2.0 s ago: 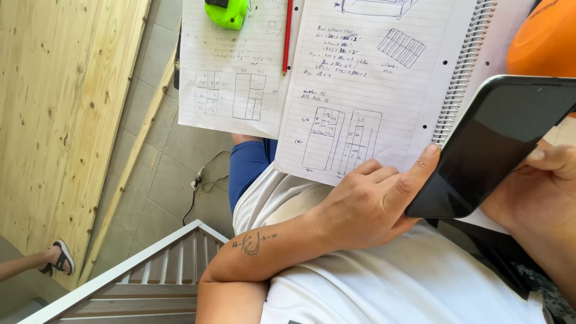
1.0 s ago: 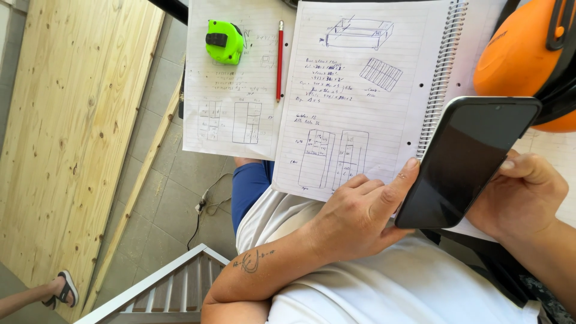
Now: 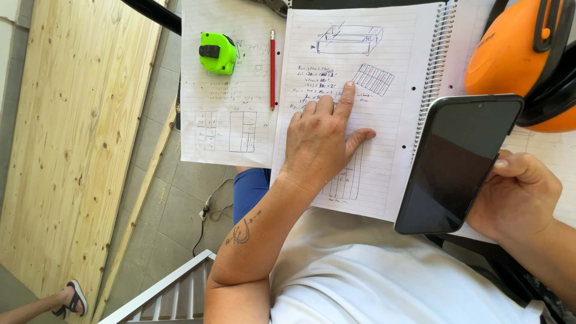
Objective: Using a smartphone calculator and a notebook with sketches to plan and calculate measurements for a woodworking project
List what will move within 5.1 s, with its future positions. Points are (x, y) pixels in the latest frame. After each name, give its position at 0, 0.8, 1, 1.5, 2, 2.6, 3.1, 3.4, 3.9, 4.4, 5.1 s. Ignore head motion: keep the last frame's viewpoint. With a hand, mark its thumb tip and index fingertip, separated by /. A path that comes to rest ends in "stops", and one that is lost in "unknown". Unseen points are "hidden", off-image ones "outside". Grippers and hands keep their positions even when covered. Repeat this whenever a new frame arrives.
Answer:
left hand: (374, 132)/(349, 85) (375, 136)/(374, 98) (374, 136)/(375, 97) (375, 136)/(376, 98) (375, 136)/(367, 92) (377, 135)/(354, 86) (374, 134)/(375, 98) (374, 136)/(364, 91) (375, 136)/(358, 88) stops
right hand: (502, 165)/(473, 171) (500, 164)/(477, 179) (501, 164)/(478, 174) (501, 164)/(476, 183) (502, 166)/(478, 182) (501, 164)/(478, 183) (501, 165)/(478, 176) (502, 165)/(476, 174) (502, 164)/(476, 180) (501, 165)/(475, 178) (501, 165)/(481, 182)

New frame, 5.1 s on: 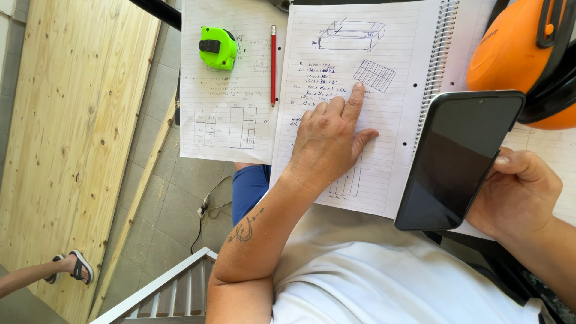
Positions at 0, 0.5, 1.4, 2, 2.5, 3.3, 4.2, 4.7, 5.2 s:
black smartphone: (458, 160) (459, 159) (462, 154) (464, 154) (465, 156) (463, 158) (462, 158) (450, 154) (436, 160)
left hand: (375, 132)/(359, 86) (367, 132)/(358, 90) (297, 143)/(300, 132) (289, 146)/(283, 149) (306, 139)/(303, 105) (320, 135)/(312, 96) (326, 139)/(323, 99) (400, 192)/(400, 145) (383, 183)/(393, 143)
right hand: (501, 162)/(481, 180) (502, 162)/(473, 172) (498, 155)/(488, 160) (506, 156)/(498, 168) (503, 158)/(492, 168) (500, 161)/(506, 174) (502, 160)/(499, 177) (487, 160)/(468, 167) (473, 172)/(447, 165)

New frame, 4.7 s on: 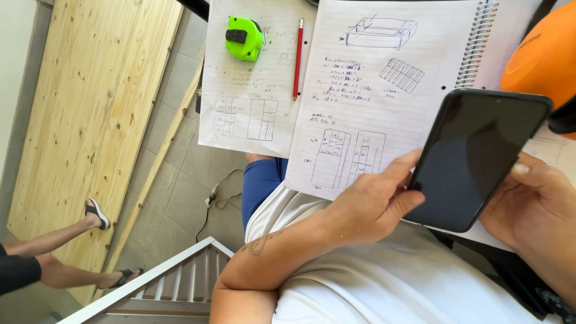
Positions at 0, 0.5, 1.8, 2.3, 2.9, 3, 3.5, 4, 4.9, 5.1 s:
black smartphone: (474, 160) (459, 166) (448, 155) stops
left hand: (419, 195)/(422, 148) (403, 185)/(415, 145) (404, 187)/(415, 182) (394, 179)/(413, 178) (403, 202)/(418, 207) (420, 200)/(434, 203) (375, 176)/(388, 182) (370, 134)/(344, 92) (370, 135)/(343, 95) (404, 192)/(386, 146)
right hand: (513, 169)/(492, 175) (496, 181)/(469, 171) (496, 153)/(460, 141) (493, 152)/(460, 141) (492, 153)/(458, 138) (493, 154)/(456, 136) (496, 154)/(467, 145) (494, 152)/(465, 142) stops

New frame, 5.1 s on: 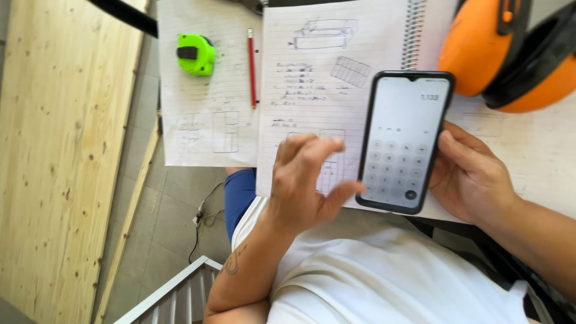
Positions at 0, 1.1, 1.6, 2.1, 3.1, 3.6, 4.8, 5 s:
left hand: (361, 185)/(339, 143) (380, 265)/(372, 214) (376, 259)/(362, 220) (397, 267)/(381, 213) (414, 268)/(402, 197) (407, 269)/(398, 201) (400, 266)/(390, 208) (391, 255)/(377, 195)

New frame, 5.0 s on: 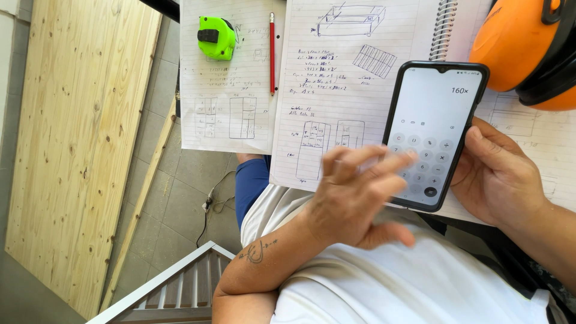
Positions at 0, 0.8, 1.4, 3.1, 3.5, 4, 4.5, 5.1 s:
left hand: (412, 247)/(399, 186) (405, 231)/(390, 181) (411, 235)/(396, 190) (257, 277)/(246, 304) (267, 264)/(249, 290) (280, 272)/(280, 292) (278, 317)/outside (296, 316)/outside
right hand: (472, 131)/(439, 123) (470, 133)/(438, 124) (469, 132)/(436, 125) (474, 132)/(445, 123) (478, 130)/(452, 120) (479, 129)/(451, 119) (481, 132)/(453, 127) (481, 131)/(452, 125)

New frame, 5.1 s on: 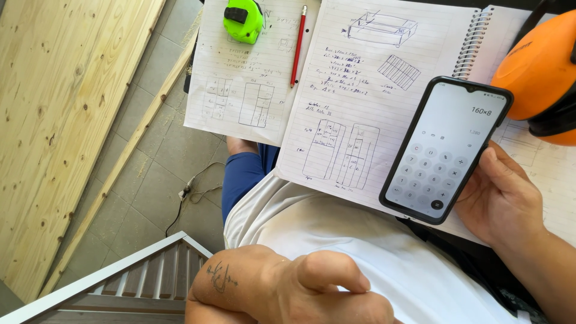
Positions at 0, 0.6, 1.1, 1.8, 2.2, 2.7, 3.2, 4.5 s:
left hand: (319, 302)/outside (348, 152)/(329, 107) (351, 141)/(327, 93) (351, 140)/(327, 93) (352, 140)/(328, 93) (404, 192)/(385, 140) (414, 230)/(401, 174) (351, 138)/(329, 107)
right hand: (487, 153)/(461, 143) (483, 154)/(457, 142) (480, 153)/(455, 144) (480, 153)/(454, 145) (480, 153)/(453, 145) (480, 151)/(452, 136) (479, 151)/(447, 140) (478, 153)/(449, 142)

